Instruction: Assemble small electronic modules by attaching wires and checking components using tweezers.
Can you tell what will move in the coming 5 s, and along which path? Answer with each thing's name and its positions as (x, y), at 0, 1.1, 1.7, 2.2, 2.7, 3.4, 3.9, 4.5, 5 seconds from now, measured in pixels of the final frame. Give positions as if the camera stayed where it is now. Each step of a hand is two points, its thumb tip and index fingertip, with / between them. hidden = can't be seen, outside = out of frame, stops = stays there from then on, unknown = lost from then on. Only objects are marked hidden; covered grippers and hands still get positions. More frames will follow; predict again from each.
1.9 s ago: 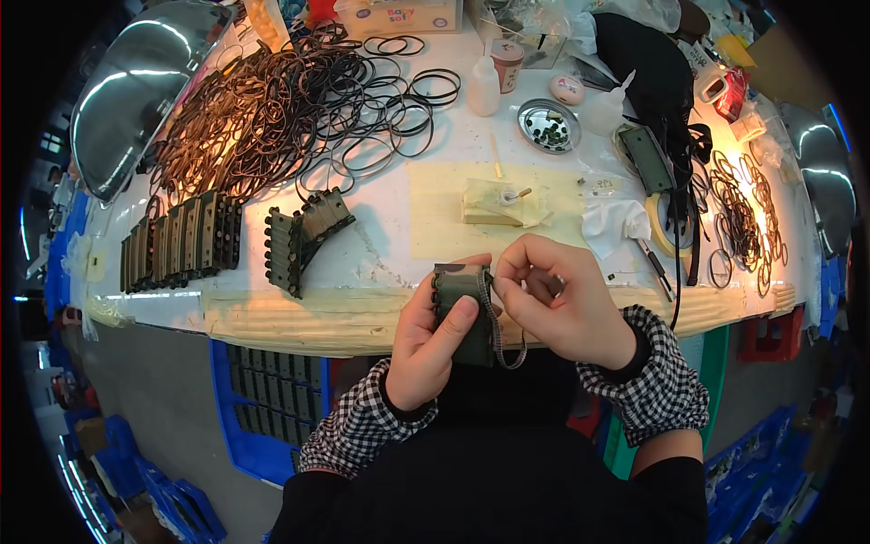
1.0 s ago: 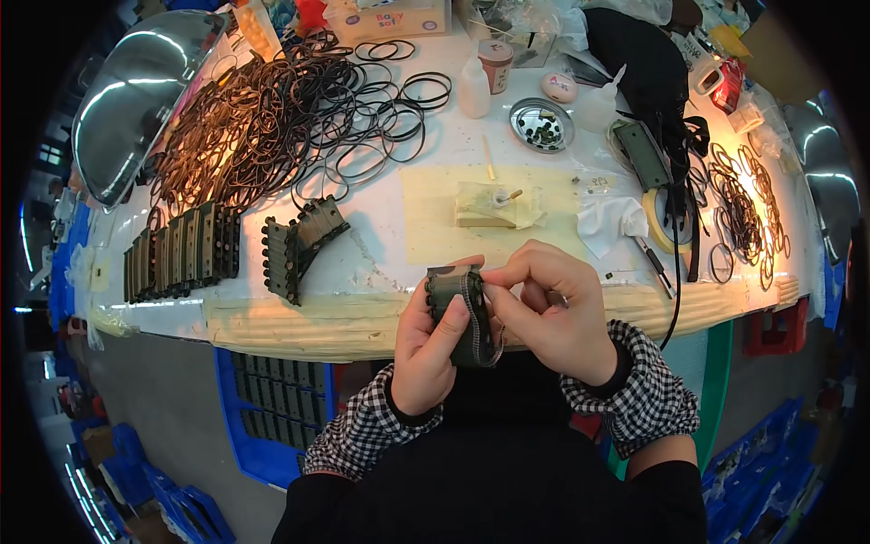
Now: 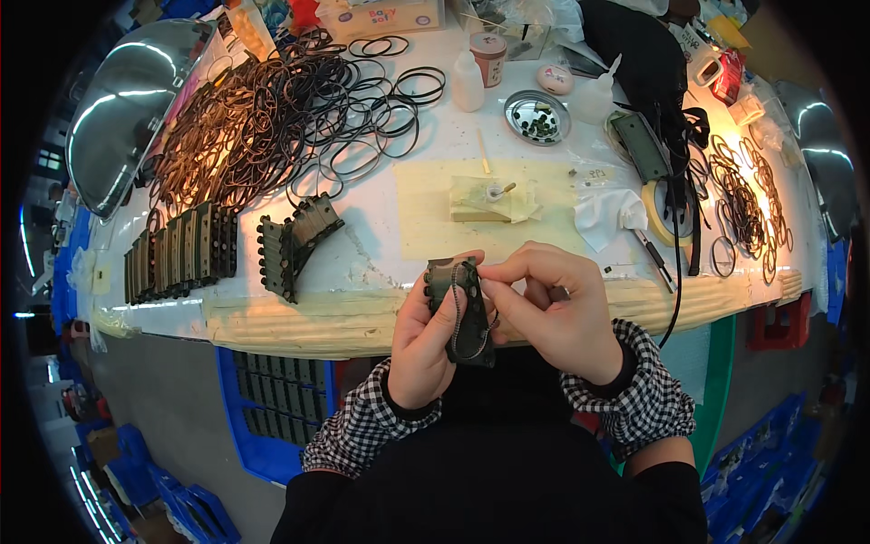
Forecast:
black rubber track loop: (470, 313) (470, 310) (510, 296) (488, 313) (475, 312) (472, 310) stops
metal tweezers: (557, 294) (553, 292) (547, 278) (554, 289) (549, 279) (554, 298) (543, 328) (552, 309) (524, 336)

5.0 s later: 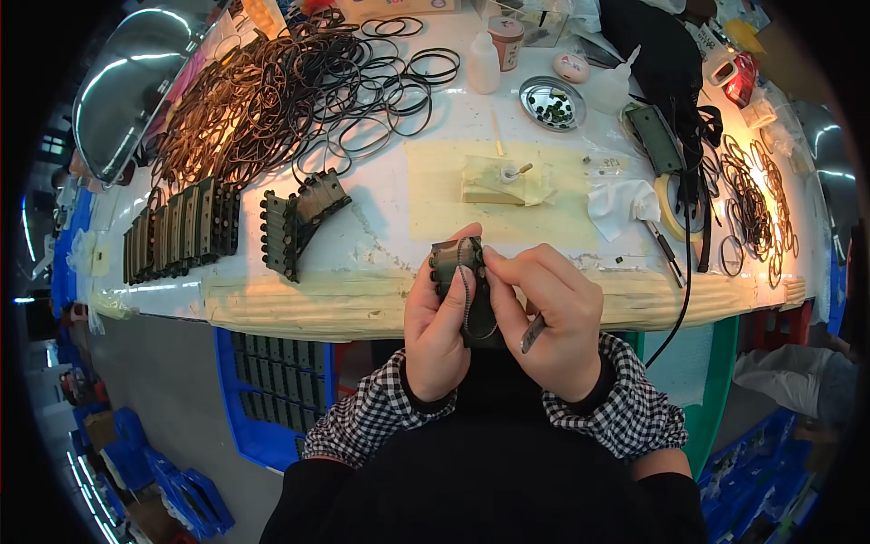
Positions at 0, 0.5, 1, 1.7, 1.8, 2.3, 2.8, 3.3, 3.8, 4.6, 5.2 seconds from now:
camouflage model tank chassis: (466, 290) (466, 284) (464, 286) (463, 289) (463, 290) (460, 286) (460, 287) (457, 290) (426, 277) (444, 277) (453, 285)
black rubber track loop: (478, 290) (477, 282) (489, 288) (479, 292) (476, 295) (472, 289) (467, 291) (468, 294) (460, 280) (475, 273) (485, 285)
metal tweezers: (536, 322) (548, 292) (546, 313) (551, 315) (550, 304) (553, 306) (550, 316) (548, 330) (569, 325) (542, 311) (547, 293)
left hand: (456, 273)/(473, 235) (445, 271)/(465, 238) (455, 281)/(469, 241) (455, 283)/(467, 244) (449, 284)/(464, 246) (439, 274)/(460, 237) (438, 275)/(459, 248) (439, 278)/(463, 248) (444, 281)/(442, 245) (464, 286)/(463, 246) (462, 283)/(461, 253)
right hand: (496, 281)/(493, 258) (499, 270)/(492, 251) (499, 279)/(488, 252) (499, 280)/(489, 262) (497, 284)/(487, 264) (496, 282)/(484, 255) (491, 291)/(480, 255) (493, 291)/(481, 267) (495, 292)/(496, 275) (485, 300)/(500, 300) (487, 271)/(493, 282)

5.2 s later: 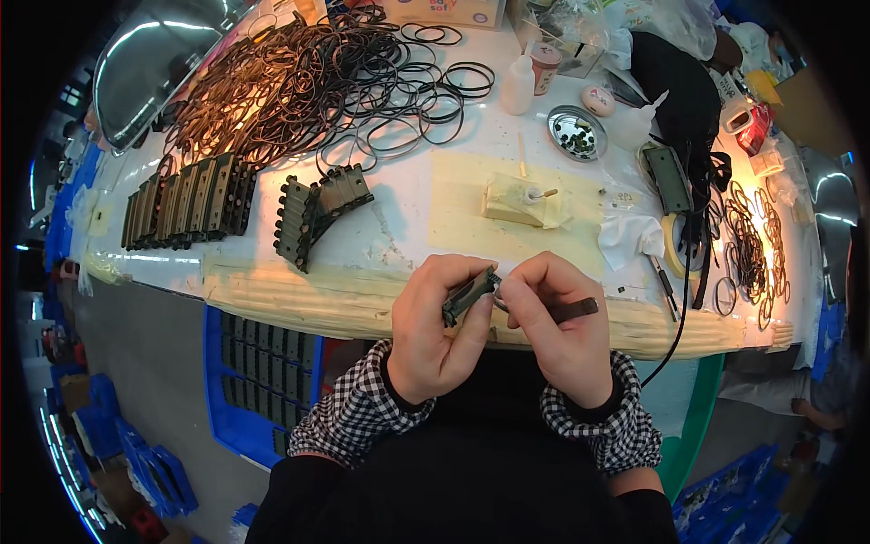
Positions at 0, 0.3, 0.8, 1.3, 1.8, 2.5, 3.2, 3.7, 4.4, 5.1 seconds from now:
camouflage model tank chassis: (469, 295) (468, 298) (469, 293) (472, 300) (443, 284) (428, 293) (429, 298) (424, 285) (433, 280) (435, 279)
black rubber track loop: (500, 298) (497, 290) (498, 295) (501, 303) (474, 278) (435, 301) (433, 305) (427, 289) (442, 280) (447, 277)
metal tweezers: (559, 313) (560, 321) (554, 318) (561, 310) (537, 308) (483, 379) (473, 386) (505, 392) (535, 381) (520, 360)
left hand: (478, 294)/(481, 265) (481, 300)/(482, 271) (488, 300)/(487, 267) (492, 301)/(493, 267) (462, 291)/(464, 262) (414, 269)/(442, 277) (407, 283)/(438, 278) (380, 249)/(413, 248) (396, 238)/(430, 237) (408, 231)/(437, 234)
right hand: (504, 285)/(508, 296) (503, 299)/(518, 312) (500, 295)/(516, 312) (503, 293)/(508, 301) (480, 291)/(493, 304) (436, 331)/(463, 333) (432, 334)/(458, 339) (466, 350)/(463, 332) (486, 336)/(480, 322) (489, 334)/(486, 321)

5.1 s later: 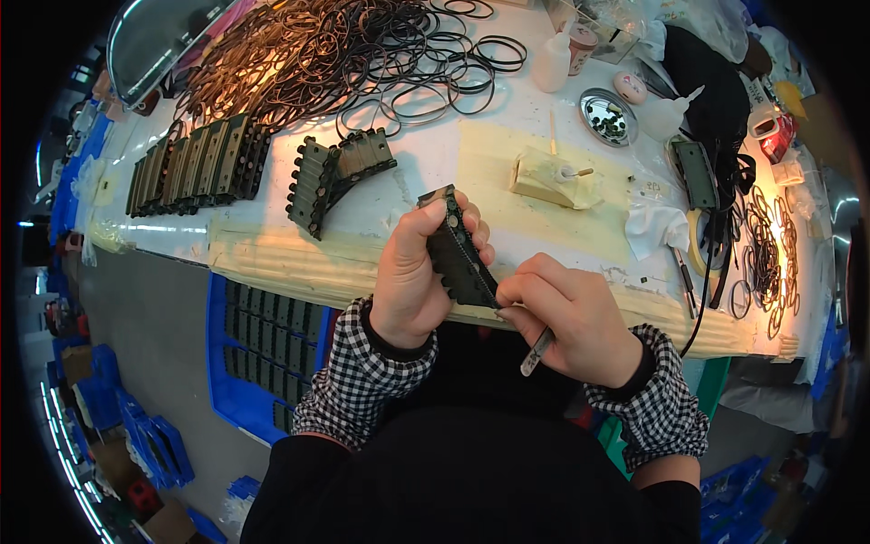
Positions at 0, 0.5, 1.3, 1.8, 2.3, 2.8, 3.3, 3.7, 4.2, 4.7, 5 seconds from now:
camouflage model tank chassis: (458, 252) (466, 259) (455, 254) (456, 252) (458, 258) (451, 270) (454, 263) (442, 254) (467, 267) (477, 272) (493, 270)
black rubber track loop: (470, 250) (480, 259) (463, 252) (464, 251) (465, 254) (453, 272) (457, 263) (474, 260) (498, 263) (485, 272) (499, 271)
metal tweezers: (541, 344) (537, 373) (547, 368) (536, 370) (535, 365) (550, 377) (551, 367) (561, 344) (590, 306) (655, 262) (626, 217)
left hand: (432, 199)/(462, 205) (444, 204)/(469, 210) (423, 198)/(451, 198) (419, 202)/(447, 200) (406, 217)/(441, 214) (386, 227)/(417, 224) (404, 232)/(426, 229) (463, 258)/(469, 243) (498, 282)/(491, 259) (452, 234)/(479, 239) (470, 218)/(495, 226)
right hand: (510, 314)/(509, 300) (522, 328)/(517, 314) (491, 321)/(505, 295) (484, 322)/(505, 291) (489, 310)/(515, 289) (484, 334)/(505, 304) (495, 323)/(512, 295) (508, 308)/(518, 275) (517, 281)/(523, 269) (599, 210)/(611, 197) (587, 185)/(596, 170)

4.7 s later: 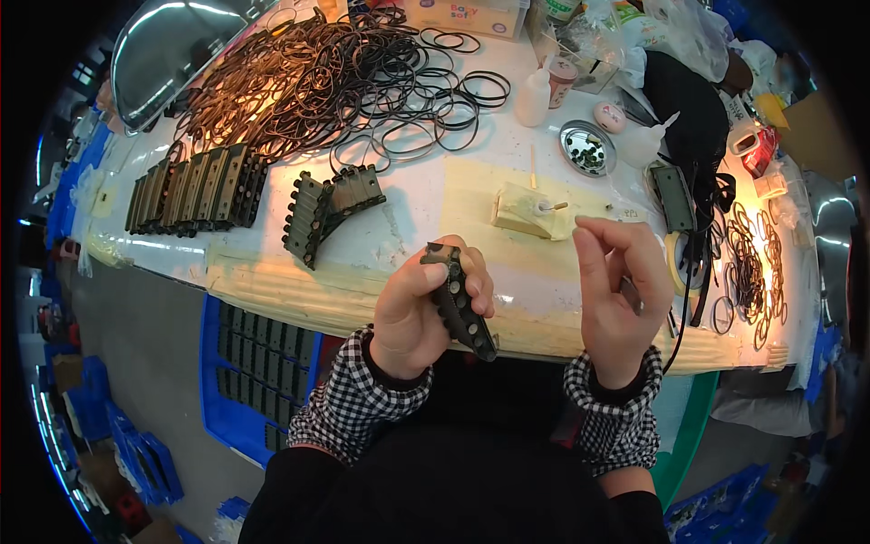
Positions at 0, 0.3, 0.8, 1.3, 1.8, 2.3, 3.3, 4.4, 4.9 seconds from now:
camouflage model tank chassis: (459, 302) (475, 300) (477, 304) (480, 309) (480, 310) (479, 308) (479, 311) (472, 305) (470, 307)
black rubber track loop: (466, 302) (480, 300) (483, 306) (485, 311) (485, 312) (484, 311) (484, 312) (475, 307) (472, 310)
metal tweezers: (627, 288) (602, 245) (642, 286) (591, 277) (598, 273) (606, 270) (629, 273) (617, 295) (567, 327)
thin glue applicator needle: (555, 207) (557, 206) (570, 210) (518, 247) (518, 245) (561, 203) (550, 222) (557, 203) (557, 203)
left hand: (436, 268)/(461, 271) (453, 252)/(477, 258) (454, 259)/(480, 267) (456, 266)/(491, 269) (457, 267)/(490, 272) (456, 266)/(495, 265) (461, 264)/(492, 271) (441, 267)/(463, 266) (438, 273)/(456, 278)
right hand: (574, 242)/(584, 229) (564, 217)/(573, 203) (592, 217)/(597, 209) (544, 233)/(534, 236) (557, 227)/(547, 229) (573, 209)/(582, 203) (579, 214)/(575, 212) (641, 281)/(584, 212) (515, 327)/(519, 287)

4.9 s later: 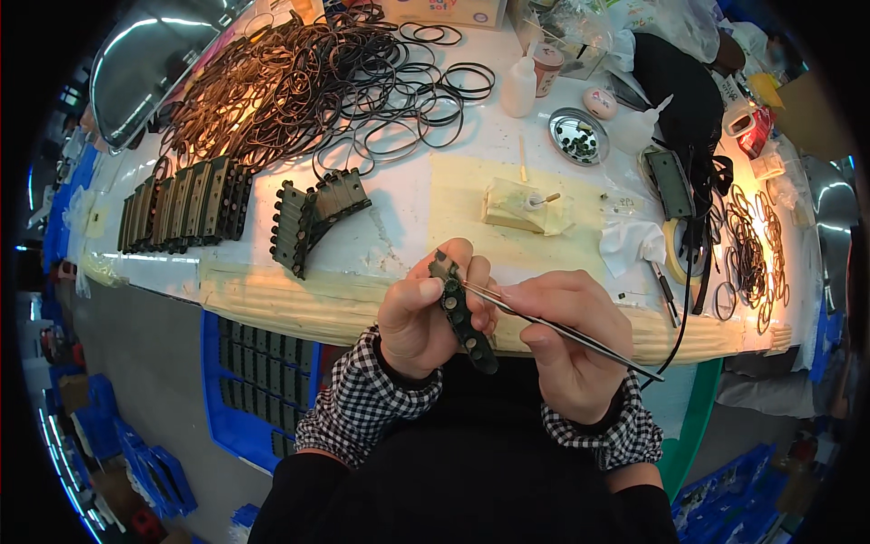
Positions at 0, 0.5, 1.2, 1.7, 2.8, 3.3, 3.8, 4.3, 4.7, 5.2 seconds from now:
camouflage model tank chassis: (461, 311) (458, 311) (453, 291) (454, 283) (462, 281) (457, 280) (443, 291) (422, 283) (426, 276) (427, 271)
black rubber track loop: (464, 314) (462, 314) (475, 300) (480, 277) (487, 275) (484, 274) (455, 295) (423, 285) (430, 276) (433, 272)
metal tweezers: (561, 330) (553, 334) (563, 337) (622, 296) (578, 261) (614, 229) (597, 244) (604, 269) (597, 263) (596, 253)
thin glue applicator needle: (546, 200) (546, 200) (546, 200) (546, 200) (512, 276) (553, 205) (538, 205) stops
left hand: (425, 279)/(445, 281) (425, 278)/(446, 280) (462, 296)/(455, 274) (478, 292)/(461, 273) (487, 288)/(468, 270) (478, 286)/(461, 267) (423, 259)/(433, 257) (380, 236)/(401, 241) (383, 232)/(412, 226) (385, 230)/(414, 221)
right hand: (507, 333)/(509, 291) (494, 329)/(498, 292) (522, 326)/(521, 300) (585, 233)/(582, 212) (520, 268)/(530, 254) (573, 200)/(586, 196) (549, 228)/(565, 192) (561, 241)/(573, 239) (560, 221)/(575, 224) (558, 212)/(574, 219)

